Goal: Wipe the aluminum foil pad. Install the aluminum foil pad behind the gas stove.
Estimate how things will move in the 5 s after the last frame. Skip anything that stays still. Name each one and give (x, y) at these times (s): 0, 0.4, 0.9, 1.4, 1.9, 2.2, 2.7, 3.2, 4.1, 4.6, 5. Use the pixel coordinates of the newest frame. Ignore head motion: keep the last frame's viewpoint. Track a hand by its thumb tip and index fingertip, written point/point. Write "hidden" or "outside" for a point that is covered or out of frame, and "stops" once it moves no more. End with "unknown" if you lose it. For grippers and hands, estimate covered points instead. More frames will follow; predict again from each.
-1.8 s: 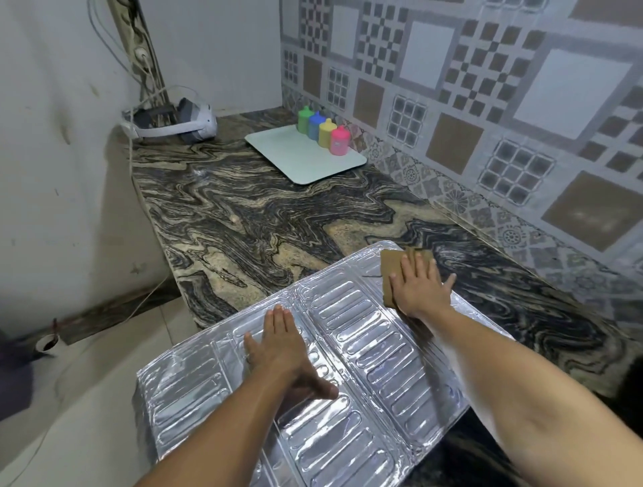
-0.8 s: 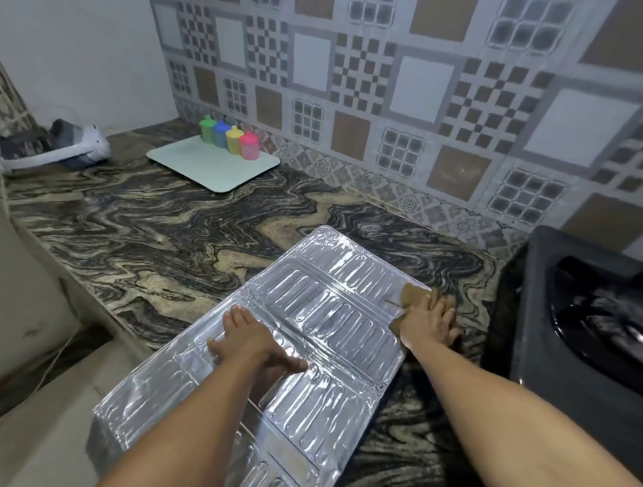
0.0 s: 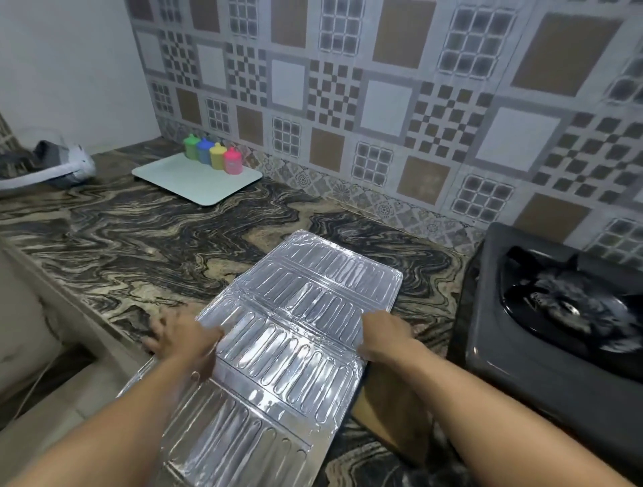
folding aluminum foil splash guard: (276, 356) (272, 359) (269, 350) (272, 341) (271, 343) (269, 345) (279, 358) (279, 350) (229, 241) (383, 114) (579, 79)
brown cloth: (392, 407) (394, 403) (409, 303) (412, 292) (434, 286) (400, 362) (402, 371) stops
left hand: (229, 325)/(188, 312) (316, 343)/(300, 295) (332, 366)/(324, 318) (332, 367)/(323, 317) (332, 364)/(323, 315) (333, 363)/(318, 311) (261, 324)/(248, 300) (190, 328)/(189, 329) (94, 234)/(73, 220) (206, 132)/(194, 121) (412, 93)/(404, 95)
right hand: (368, 341)/(367, 327) (381, 349)/(396, 339) (412, 269)/(414, 260) (401, 287)/(402, 280) (435, 263)/(443, 266) (413, 375)/(409, 366) (339, 362)/(329, 328) (342, 348)/(325, 321) (302, 123)/(295, 124) outside/(480, 3) outside

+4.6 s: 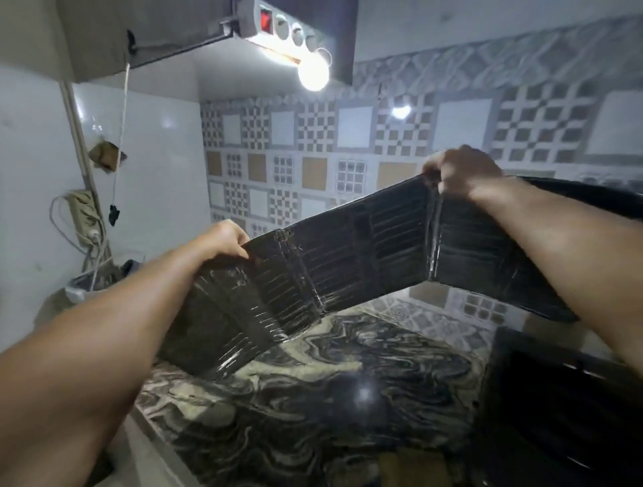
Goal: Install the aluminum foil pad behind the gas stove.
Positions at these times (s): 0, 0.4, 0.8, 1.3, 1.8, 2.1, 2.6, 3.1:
folding aluminum foil splash guard: (372, 251) (510, 225) (593, 263) (613, 299) (636, 296) (619, 306) (614, 306) (607, 308)
left hand: (253, 265)/(247, 260) (393, 236)/(387, 237) (473, 251)/(460, 248) (513, 268)/(500, 267) (536, 246)/(529, 251) (527, 267)/(521, 271) (523, 266)/(506, 272) (524, 275)/(515, 290)
right hand: (445, 181)/(429, 185) outside/(613, 166) outside outside outside outside outside outside

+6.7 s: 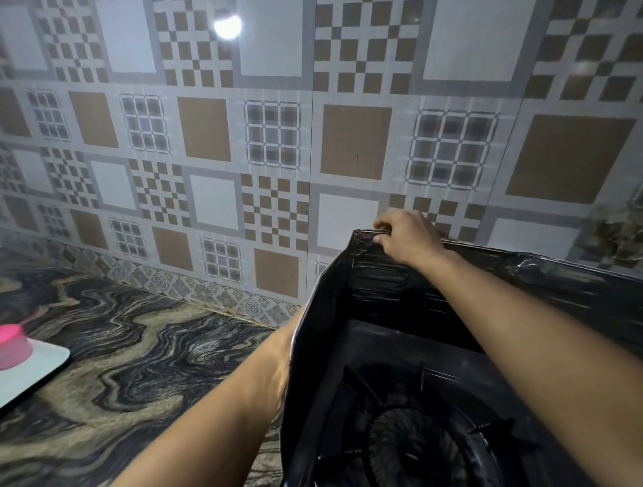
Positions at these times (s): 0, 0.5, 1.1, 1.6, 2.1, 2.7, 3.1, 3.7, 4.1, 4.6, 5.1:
folding aluminum foil splash guard: (412, 291) (406, 290) (407, 285) (414, 292) (426, 295) (440, 299) (439, 302) (420, 334) (433, 336) (409, 288) (399, 302)
right hand: (374, 237)/(375, 225) (374, 247)/(380, 230) (433, 244)/(441, 243) (525, 272)/(518, 253) (558, 276)/(557, 254) (625, 316)/(640, 275) (602, 326)/(617, 287) (421, 349)/(420, 310) (356, 283)/(351, 281) (374, 240)/(388, 231) (361, 231)/(365, 240)

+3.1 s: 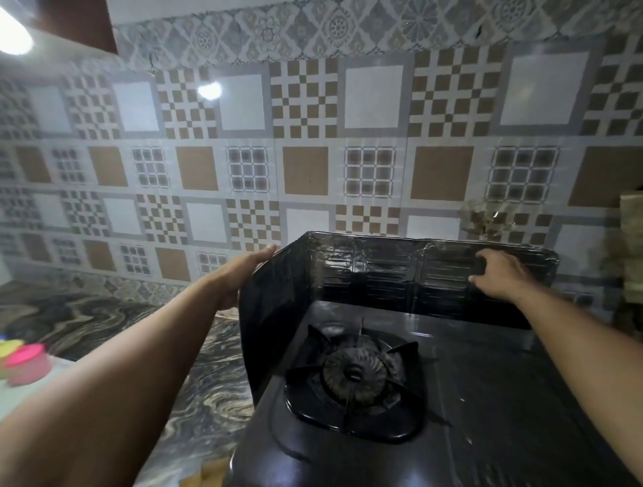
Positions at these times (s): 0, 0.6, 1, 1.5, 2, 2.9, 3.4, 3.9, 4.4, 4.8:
folding aluminum foil splash guard: (362, 271) (339, 277) (345, 275) (355, 272) (346, 281) (342, 267) (340, 268) (330, 273) (329, 280) (329, 280)
brown cloth: (209, 475) (209, 475) (209, 475) (209, 475) (209, 475) (209, 475) (209, 475) (209, 475) (209, 475) outside
left hand: (278, 242)/(285, 271) (238, 301)/(243, 310) (260, 300)/(263, 319) (251, 268)/(279, 294) (281, 281)/(316, 300) (279, 289)/(309, 298) (252, 280)/(283, 303) (217, 285)/(248, 328) (194, 416)/(188, 428) outside
right hand: (469, 278)/(479, 253) (338, 290)/(340, 271) (304, 262)/(303, 263) (324, 239)/(335, 232) (316, 234)/(320, 241) (296, 243)/(295, 242) (277, 248)/(289, 250) (252, 247)/(274, 256) (224, 362)/(244, 367) (204, 431)/(209, 438)

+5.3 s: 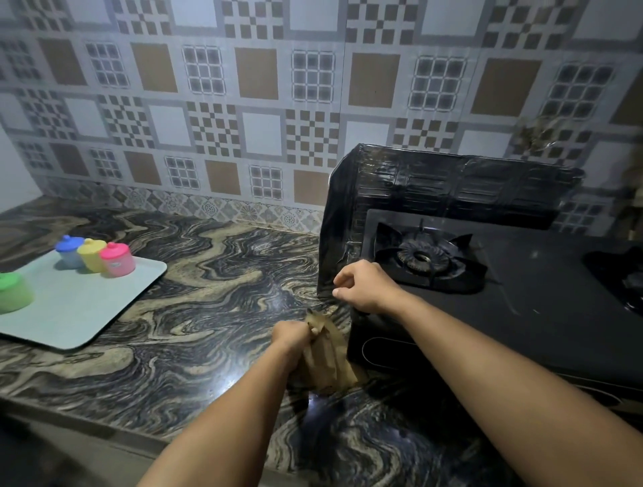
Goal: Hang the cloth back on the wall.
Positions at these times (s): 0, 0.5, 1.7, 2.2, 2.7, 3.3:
brown cloth: (323, 356) (313, 290) (445, 208) (521, 183) (558, 185) (533, 184)
left hand: (315, 330)/(315, 335) (304, 258)/(310, 249) (445, 139)/(448, 156) (514, 90)/(538, 79) (519, 138)/(533, 141) (510, 149)/(521, 149)
right hand: (333, 292)/(334, 285) (325, 268)/(316, 244) (464, 164)/(464, 148) (575, 169)/(591, 153) (615, 162)/(603, 153) (568, 149)/(567, 150)

